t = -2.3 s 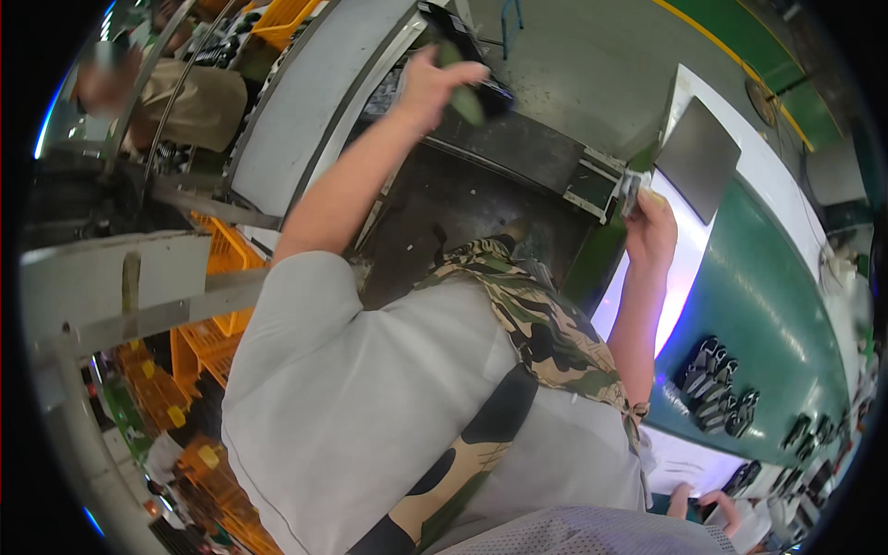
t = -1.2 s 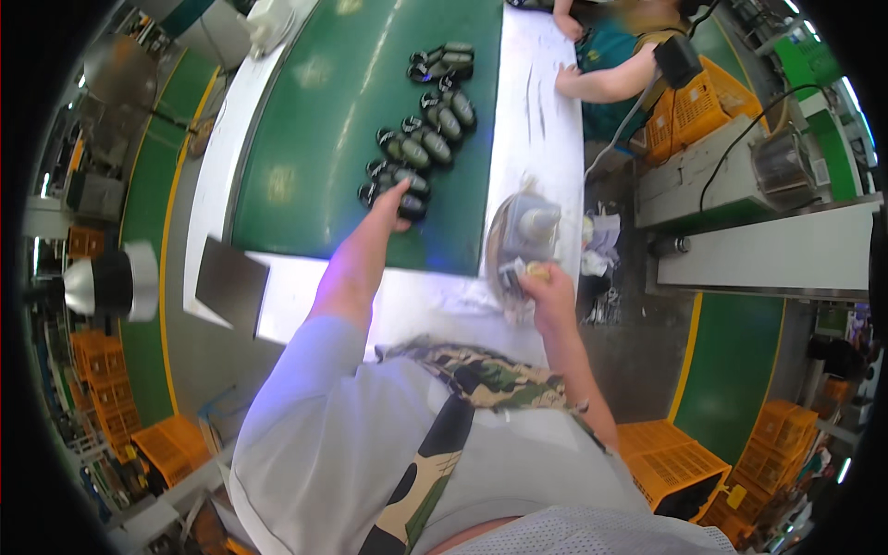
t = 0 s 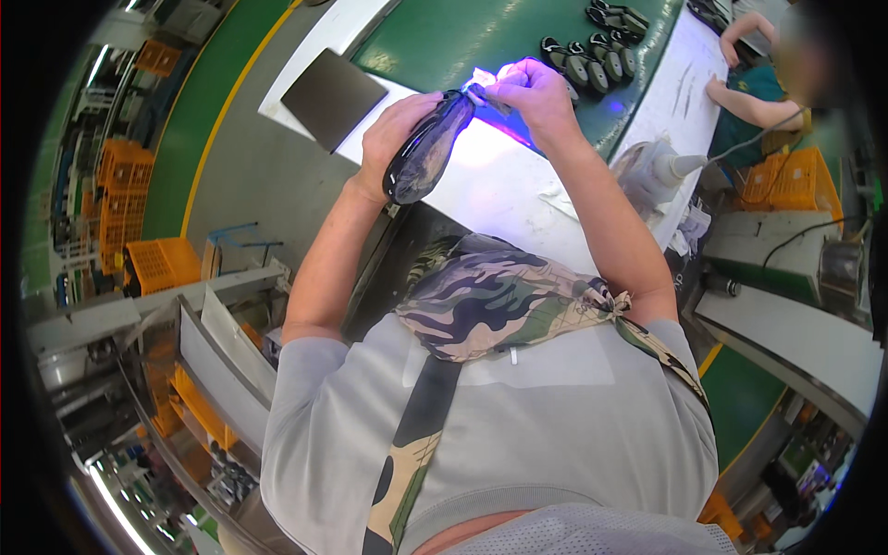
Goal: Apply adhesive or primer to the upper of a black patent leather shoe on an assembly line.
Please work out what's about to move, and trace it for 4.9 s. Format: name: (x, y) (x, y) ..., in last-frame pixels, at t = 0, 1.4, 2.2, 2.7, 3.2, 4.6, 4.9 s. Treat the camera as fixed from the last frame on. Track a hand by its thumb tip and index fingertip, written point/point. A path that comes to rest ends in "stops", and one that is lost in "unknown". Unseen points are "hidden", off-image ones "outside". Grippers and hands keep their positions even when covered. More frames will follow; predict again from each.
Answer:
cloth-tipped applicator brush: (486, 89) (362, 175) (375, 167) (342, 183) (445, 148) (540, 85) (468, 86)
black patent leather shoe: (427, 146) (297, 232) (258, 247) (201, 367) (237, 426) stops
black patent leather shoe: (558, 60) (558, 60) (558, 60) (558, 60) (558, 60) (472, 115) (422, 149)
left hand: (444, 134)/(437, 104) (346, 207)/(355, 184) (323, 210)/(314, 197) (246, 296)/(236, 293) (234, 423)/(233, 422) (482, 124)/(475, 89) (425, 135)/(424, 111)
right hand: (490, 89)/(501, 80) (371, 179)/(377, 164) (371, 169)/(378, 157) (337, 180)/(341, 169) (443, 145)/(449, 139) (542, 89)/(553, 86) (469, 89)/(487, 82)

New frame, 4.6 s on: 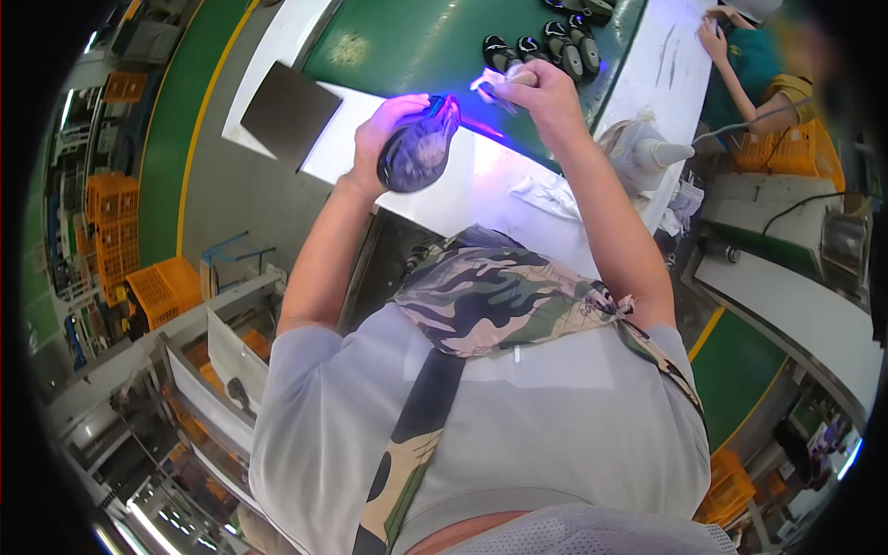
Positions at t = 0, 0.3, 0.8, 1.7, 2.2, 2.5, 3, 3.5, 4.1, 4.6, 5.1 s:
cloth-tipped applicator brush: (498, 85) (413, 106) (367, 157) (363, 190) (375, 183) (375, 184) (325, 200) (382, 171) (612, 188) (607, 146) (459, 63)
black patent leather shoe: (419, 144) (372, 196) (357, 193) (334, 212) (317, 221) (305, 233) (216, 320) hidden hidden hidden hidden
black patent leather shoe: (502, 58) (502, 58) (502, 58) (502, 58) (502, 58) (502, 58) (502, 58) (502, 58) (490, 92) (477, 58) (390, 156)
left hand: (438, 140)/(422, 105) (373, 173)/(365, 152) (361, 200)/(347, 167) (334, 206)/(346, 187) (303, 215)/(315, 190) (303, 228)/(301, 208) (239, 305)/(210, 300) (181, 450)/(168, 443) (521, 100)/(500, 105) (454, 83)/(468, 62) (397, 126)/(392, 102)
right hand: (500, 90)/(513, 84) (415, 109)/(433, 98) (367, 160)/(375, 139) (368, 193)/(375, 178) (375, 184)/(382, 168) (369, 186)/(377, 171) (322, 192)/(325, 184) (379, 165)/(385, 160) (617, 188)/(621, 188) (608, 141)/(612, 143) (459, 67)/(473, 56)

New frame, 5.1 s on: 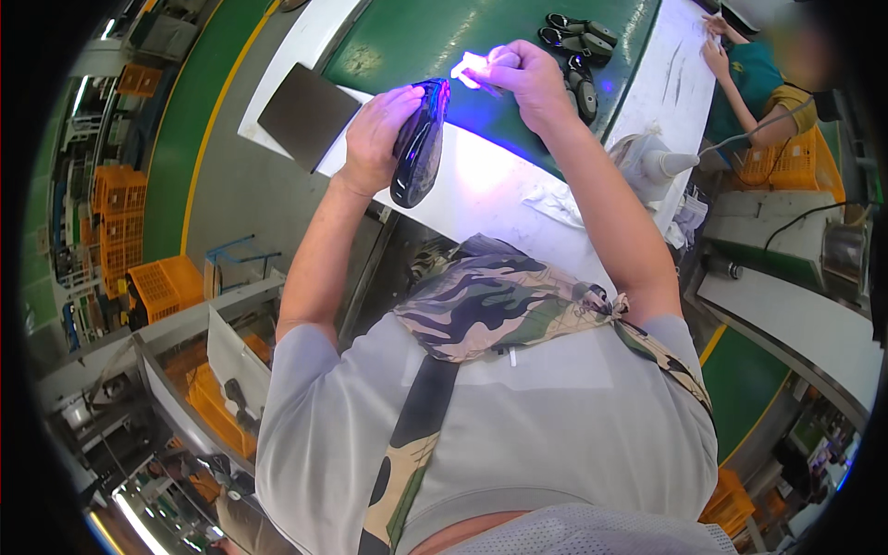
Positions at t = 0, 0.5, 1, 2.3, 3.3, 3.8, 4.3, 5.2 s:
cloth-tipped applicator brush: (481, 68) (427, 94) (444, 59) (451, 140) (430, 151) (380, 157) (452, 148) (641, 236)
black patent leather shoe: (419, 142) (376, 166) (404, 128) (391, 157) (314, 200) (142, 353) hidden hidden
black patent leather shoe: (581, 90) (581, 90) (581, 90) (581, 90) (581, 90) (581, 90) (581, 90) (604, 111)
left hand: (420, 123)/(419, 97) (390, 135)/(387, 105) (409, 153)/(407, 113) (394, 142)/(402, 136) (366, 182)/(342, 160) (147, 312)/(139, 300) (130, 371)/(118, 369) (575, 110)/(574, 115)
right hand: (482, 71)/(495, 62) (425, 96)/(443, 85) (432, 66)/(456, 59) (455, 145)/(465, 132) (427, 143)/(435, 135) (383, 146)/(384, 143) (440, 143)/(450, 142) (643, 233)/(647, 238)

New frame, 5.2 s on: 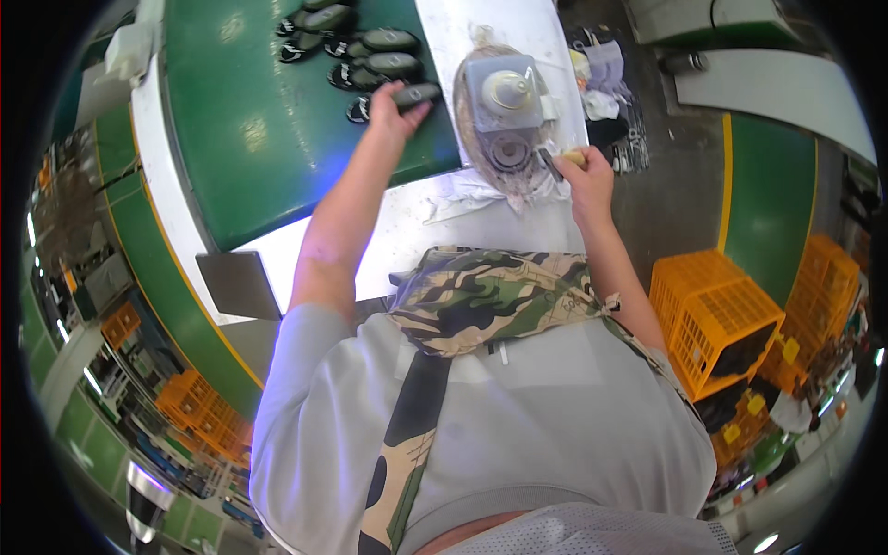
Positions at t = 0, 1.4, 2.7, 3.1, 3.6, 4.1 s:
cloth-tipped applicator brush: (558, 162) (527, 149) (284, 337) (263, 316) (281, 333) (305, 336)
black patent leather shoe: (395, 101) (310, 331) (298, 361) (312, 368) (306, 385) (295, 375)
left hand: (399, 81)/(405, 82) (324, 278)/(287, 276) (303, 326)/(271, 325) (342, 356)/(307, 320) (320, 368)/(308, 329) (290, 356)/(288, 327)
right hand: (557, 159)/(567, 157) (526, 151)/(537, 143) (286, 341)/(276, 321) (270, 320)/(263, 308) (288, 335)/(284, 326) (313, 335)/(307, 327)

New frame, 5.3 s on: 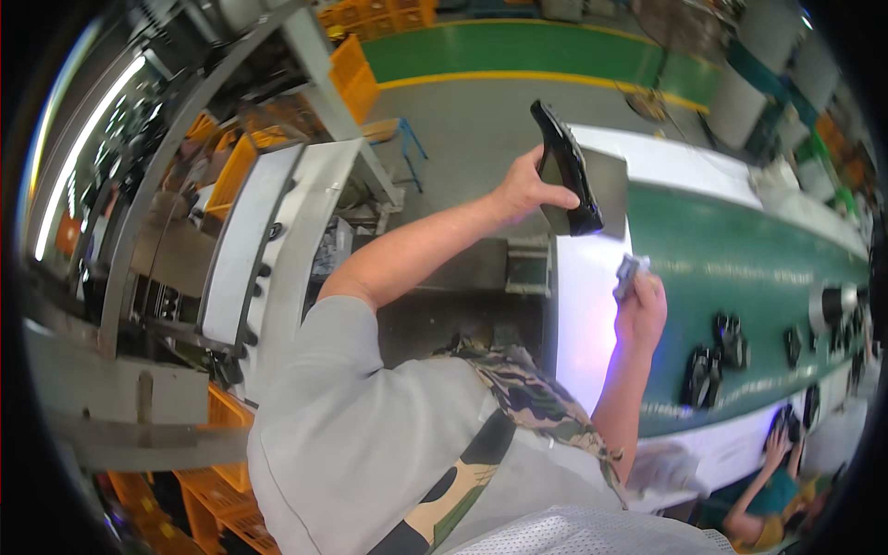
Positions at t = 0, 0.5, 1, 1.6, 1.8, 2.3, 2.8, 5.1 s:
cloth-tipped applicator brush: (630, 275) (580, 266) (566, 262) (551, 263) (560, 270) (590, 312) (630, 381) (691, 295)
black patent leather shoe: (566, 169) (367, 40) (262, 6) hidden hidden hidden hidden hidden
black patent leather shoe: (695, 376) (695, 376) (695, 376) (695, 376) (695, 376) (695, 376) (695, 376) (639, 302)
left hand: (572, 193)/(571, 151) outside outside (186, 65)/(183, 62) (163, 73)/(165, 68) (202, 291)/(200, 280) (511, 56)/(506, 44) (614, 321)/(634, 302)
right hand: (640, 272)/(638, 272) (587, 258)/(586, 258) (573, 258)/(577, 259) (557, 258)/(560, 259) (569, 266)/(573, 266) (592, 297)/(595, 295) (638, 383)/(635, 388) (691, 297)/(699, 297)

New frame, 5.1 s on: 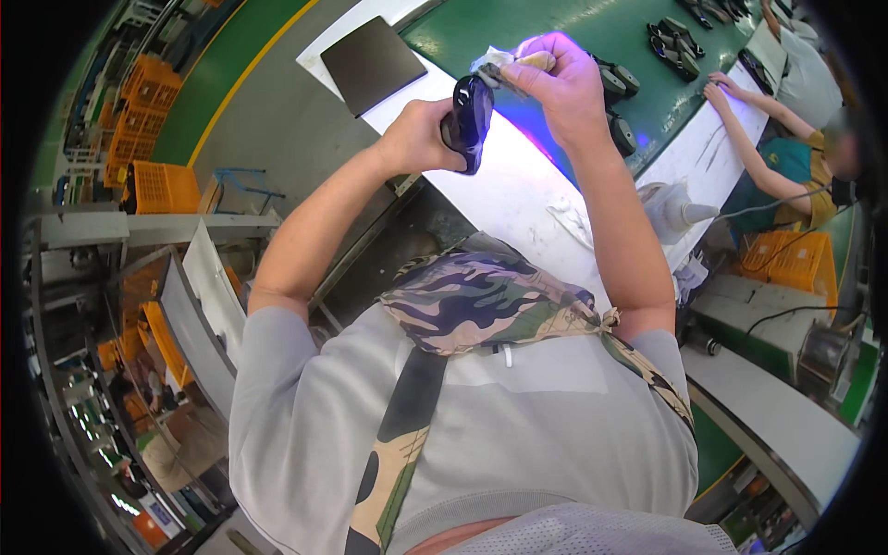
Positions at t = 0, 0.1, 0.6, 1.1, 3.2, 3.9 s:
cloth-tipped applicator brush: (508, 67) (496, 55) (487, 85) (491, 126) (441, 147) (636, 247)
black patent leather shoe: (468, 123) (459, 129) (450, 145) (444, 126) hidden hidden
black patent leather shoe: (620, 132) (620, 132) (620, 132) (620, 132) (620, 132) (602, 138)
left hand: (464, 163)/(469, 127) (455, 170)/(460, 136) (453, 157)/(467, 133) (447, 123)/(454, 109) (248, 440)/(245, 442) (605, 133)/(581, 144)
right hand: (507, 69)/(521, 60) (498, 59)/(513, 50) (490, 89)/(507, 81) (496, 133)/(509, 121) (445, 139)/(449, 136) (637, 247)/(640, 249)

